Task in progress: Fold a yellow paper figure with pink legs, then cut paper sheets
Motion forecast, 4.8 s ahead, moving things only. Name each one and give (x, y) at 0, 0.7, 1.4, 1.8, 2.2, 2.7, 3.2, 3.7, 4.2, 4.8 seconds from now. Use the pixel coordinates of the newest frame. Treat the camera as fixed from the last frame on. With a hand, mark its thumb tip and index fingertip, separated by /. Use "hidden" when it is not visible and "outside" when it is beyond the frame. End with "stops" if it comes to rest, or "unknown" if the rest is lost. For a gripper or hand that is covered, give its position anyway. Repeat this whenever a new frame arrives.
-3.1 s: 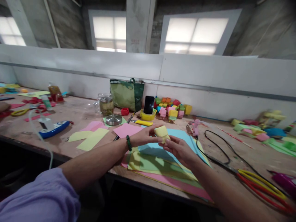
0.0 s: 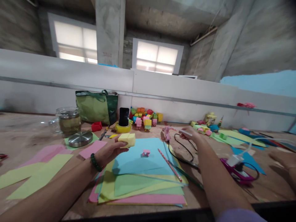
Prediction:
pink hot glue gun: (166, 133) (165, 136) (163, 141) (162, 141) stops

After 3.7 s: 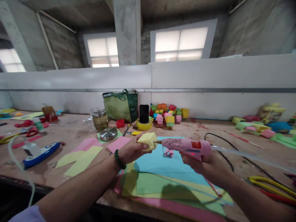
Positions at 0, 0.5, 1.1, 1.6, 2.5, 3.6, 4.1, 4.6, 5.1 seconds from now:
yellow folded paper figure: (148, 141) (148, 141) (148, 141) (148, 142) (148, 140) (146, 137) (143, 135) (149, 141) (150, 141)
pink hot glue gun: (189, 147) (189, 145) (190, 146) (189, 149) (190, 143) hidden hidden (198, 135) (198, 135)
left hand: (149, 148)/(152, 136) (149, 149)/(152, 135) (148, 149)/(152, 136) (149, 150)/(153, 136) (148, 145)/(152, 131) (148, 143)/(149, 129) (146, 141)/(147, 128) (146, 146)/(152, 131) (150, 146)/(154, 133)

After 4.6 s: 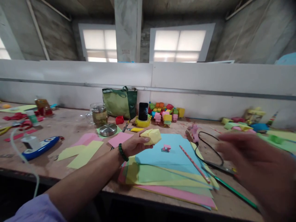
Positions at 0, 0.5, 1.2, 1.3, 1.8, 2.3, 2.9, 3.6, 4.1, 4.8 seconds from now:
yellow folded paper figure: (151, 136) (151, 136) (152, 139) (152, 138) (153, 134) (153, 135) (155, 139) (155, 140) (150, 134) (146, 130)
left hand: (149, 140)/(154, 128) (153, 140)/(155, 130) (154, 146)/(155, 137) (153, 144)/(155, 134) (153, 140)/(155, 131) (155, 141)/(156, 134) (156, 141)/(157, 137) (157, 144)/(157, 140) (152, 137)/(154, 133) (147, 133)/(149, 130)
right hand: (212, 142)/(209, 139) (158, 141)/(156, 139) (156, 146)/(157, 146) (160, 141)/(159, 143) (162, 138)/(160, 137) (159, 142)/(159, 139) (160, 148)/(161, 146) (159, 149)/(161, 150) (158, 146)/(159, 138) (169, 153)/(169, 146)

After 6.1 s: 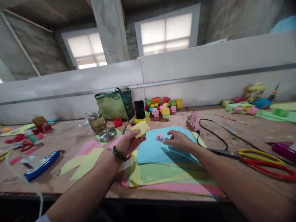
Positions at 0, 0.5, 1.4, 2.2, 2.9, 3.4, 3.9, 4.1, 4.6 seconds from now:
yellow folded paper figure: (141, 129) (141, 130) (144, 132) (151, 138) (144, 135) (144, 140) (146, 140) stops
pink paper legs: (160, 137) (160, 137) (162, 130) (160, 142) (154, 138) (152, 148) (156, 146) (156, 145) (158, 147)
left hand: (140, 131)/(143, 125) (142, 132)/(145, 128) (146, 135)/(147, 127) (153, 144)/(153, 133) (145, 141)/(149, 130) (141, 147)/(148, 137) (144, 149)/(150, 134) (146, 149)/(151, 136) (149, 151)/(152, 137)
right hand: (165, 140)/(167, 135) (165, 139)/(164, 136) (167, 136)/(167, 136) (168, 144)/(163, 145) (168, 144)/(160, 127) (156, 151)/(154, 133) (155, 146)/(153, 138) (155, 144)/(154, 138) (154, 146)/(156, 139)

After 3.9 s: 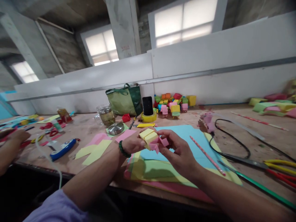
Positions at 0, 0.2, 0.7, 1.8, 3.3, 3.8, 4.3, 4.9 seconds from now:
yellow folded paper figure: (149, 137) (149, 137) (150, 138) (150, 136) (149, 136) (154, 144) (158, 140) (161, 137)
pink paper legs: (159, 144) (159, 144) (161, 145) (162, 142) (161, 143) (158, 155) (160, 151) (162, 147)
left hand: (146, 146)/(154, 132) (148, 147)/(155, 134) (151, 149)/(155, 134) (153, 146)/(155, 130) (151, 146)/(156, 131) (156, 154)/(159, 143) (156, 146)/(159, 125) (161, 142)/(161, 127)
right hand: (157, 144)/(156, 136) (157, 143)/(158, 136) (157, 144)/(159, 137) (161, 150)/(162, 137) (183, 135)/(175, 131) (161, 147)/(159, 131) (161, 144)/(159, 129) (163, 144)/(159, 131)

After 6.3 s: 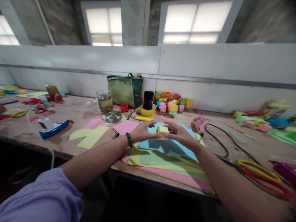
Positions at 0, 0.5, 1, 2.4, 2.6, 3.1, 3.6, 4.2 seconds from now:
yellow folded paper figure: (162, 131) (161, 133) (162, 130) (161, 125) (164, 128) (163, 128) (164, 126) (163, 126)
pink paper legs: hidden hidden hidden (152, 129) (154, 131) hidden hidden (161, 136)
left hand: (162, 137)/(159, 122) (160, 141)/(164, 131) (159, 138)/(163, 127) (157, 131)/(161, 122) (159, 134)/(164, 126) (162, 134)/(165, 127) (162, 132)/(164, 125) (163, 131)/(163, 123)
right hand: (164, 134)/(162, 121) (163, 132)/(159, 126) (164, 133)/(164, 119) (172, 130)/(170, 118) (170, 132)/(168, 122) (170, 129)/(166, 125) (167, 132)/(167, 117) (165, 126)/(166, 119)

